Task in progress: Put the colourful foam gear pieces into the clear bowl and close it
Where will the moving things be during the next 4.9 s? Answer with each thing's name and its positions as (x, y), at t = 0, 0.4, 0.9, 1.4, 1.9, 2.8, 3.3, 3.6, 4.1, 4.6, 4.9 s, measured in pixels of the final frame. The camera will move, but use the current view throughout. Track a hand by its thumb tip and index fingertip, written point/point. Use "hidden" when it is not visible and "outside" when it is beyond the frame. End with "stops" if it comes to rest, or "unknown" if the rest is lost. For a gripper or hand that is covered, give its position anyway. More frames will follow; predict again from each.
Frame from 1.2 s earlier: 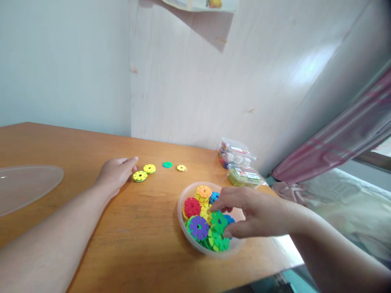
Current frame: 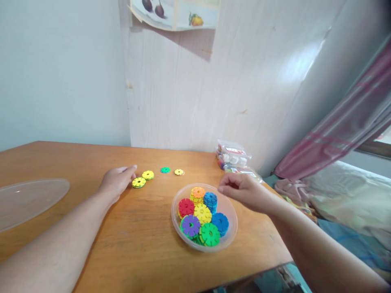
yellow foam gear: (148, 174) (148, 174) (148, 174) (148, 174) (147, 175) (192, 178) (203, 212) (203, 212) (203, 212) (203, 212) hidden
yellow foam gear: (139, 181) (139, 181) (139, 181) (139, 181) (139, 181) (139, 181) (139, 181) (139, 181) (138, 180) (207, 199) (212, 213)
left hand: (137, 167)/(134, 177) (137, 166)/(134, 177) (140, 165)/(134, 174) (153, 176)/(147, 171) (149, 179)/(147, 173) (202, 185)/(195, 176) (205, 196)/(199, 193) (152, 175)/(145, 174) (143, 184)/(138, 182) (208, 209)/(206, 197) (203, 209)/(202, 204)
right hand: (221, 191)/(223, 194) (220, 171)/(222, 178) (212, 181)/(216, 188) stops

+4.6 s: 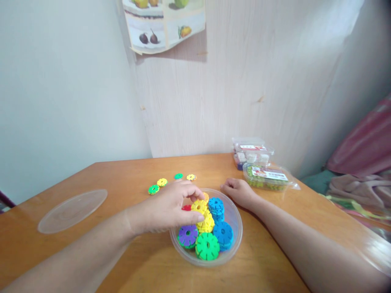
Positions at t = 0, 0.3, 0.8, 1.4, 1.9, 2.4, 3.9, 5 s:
yellow foam gear: (199, 207) (203, 222) (203, 222) (203, 222) (203, 222) (203, 222) (203, 222) hidden
green foam gear: (153, 189) (153, 189) (153, 189) (154, 189) (162, 181) (207, 240) (209, 246) (209, 246)
yellow foam gear: hidden hidden hidden hidden hidden (154, 191) (175, 186) (205, 222)
left hand: (203, 218)/(205, 203) (201, 217)/(203, 211) (197, 206)/(200, 204) (159, 193)/(156, 191) (164, 186)/(165, 178) (204, 261)/(219, 239) (177, 191)/(180, 182) (167, 174)/(167, 173)

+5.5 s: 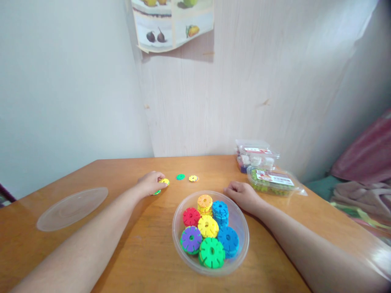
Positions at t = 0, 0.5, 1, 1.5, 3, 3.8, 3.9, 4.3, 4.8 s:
yellow foam gear: (165, 181) (173, 177) (192, 214) (192, 214) hidden hidden hidden hidden hidden
yellow foam gear: hidden hidden (164, 182) (164, 182) (191, 208) (191, 215) (191, 215) (191, 215) hidden
yellow foam gear: hidden hidden hidden hidden (162, 182) (163, 182) (162, 179) (188, 197) (190, 216)
left hand: (168, 185)/(163, 186) (177, 182)/(177, 176) (194, 217)/(197, 200) (167, 181)/(164, 177) (193, 219)/(195, 203) (165, 187)/(165, 182) (167, 185)/(165, 180) (191, 206)/(195, 195) (183, 176)/(183, 175)

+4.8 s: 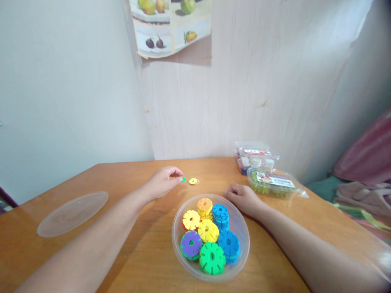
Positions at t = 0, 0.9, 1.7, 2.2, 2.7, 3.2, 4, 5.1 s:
yellow foam gear: (193, 181) (191, 177) (191, 219) stops
green foam gear: (183, 179) (183, 179) (183, 179) (183, 179) (182, 177) (190, 173) (210, 255) (210, 255)
left hand: (183, 179)/(183, 178) (196, 182)/(194, 178) (192, 225)/(199, 210) (179, 178)/(179, 175) (183, 183)/(183, 180) (193, 179)/(193, 173) (198, 216)/(207, 213) (184, 180)/(180, 178)

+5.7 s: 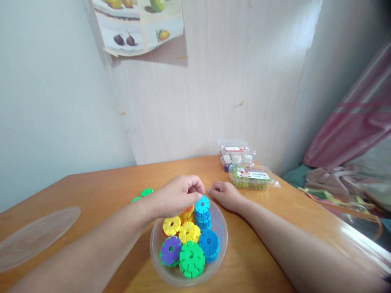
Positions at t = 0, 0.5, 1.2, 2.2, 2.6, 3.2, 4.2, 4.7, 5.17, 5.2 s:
blue foam gear: (178, 184) (178, 184) (176, 180) (208, 239) stops
orange foam gear: hidden hidden (179, 184) (179, 184) (179, 184) (178, 182) (184, 203) (186, 206) stops
left hand: (202, 199)/(203, 198) (174, 175)/(174, 175) (179, 184)/(179, 182) (188, 192)/(190, 190) (173, 186)/(171, 184) (180, 187)/(176, 181) (189, 197)/(187, 199) (190, 205)/(192, 207) (189, 203)/(191, 205) (189, 202)/(191, 204)

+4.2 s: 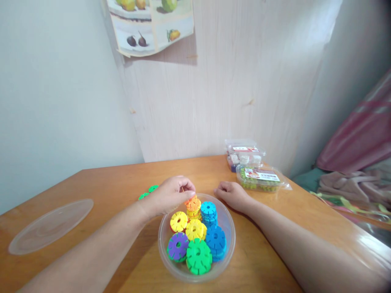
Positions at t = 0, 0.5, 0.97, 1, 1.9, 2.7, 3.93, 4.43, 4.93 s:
left hand: (196, 194)/(194, 196) (197, 203)/(199, 204) (196, 200)/(198, 203) (196, 199)/(198, 202) (181, 199)/(185, 197) (179, 201)/(188, 204) (185, 202)/(192, 204) stops
right hand: (216, 191)/(223, 197) (217, 191)/(223, 197) (216, 191)/(222, 197) (216, 191)/(222, 197) (203, 201)/(194, 199) (198, 197)/(202, 203) (202, 218)/(221, 232) (206, 220)/(221, 222) unknown

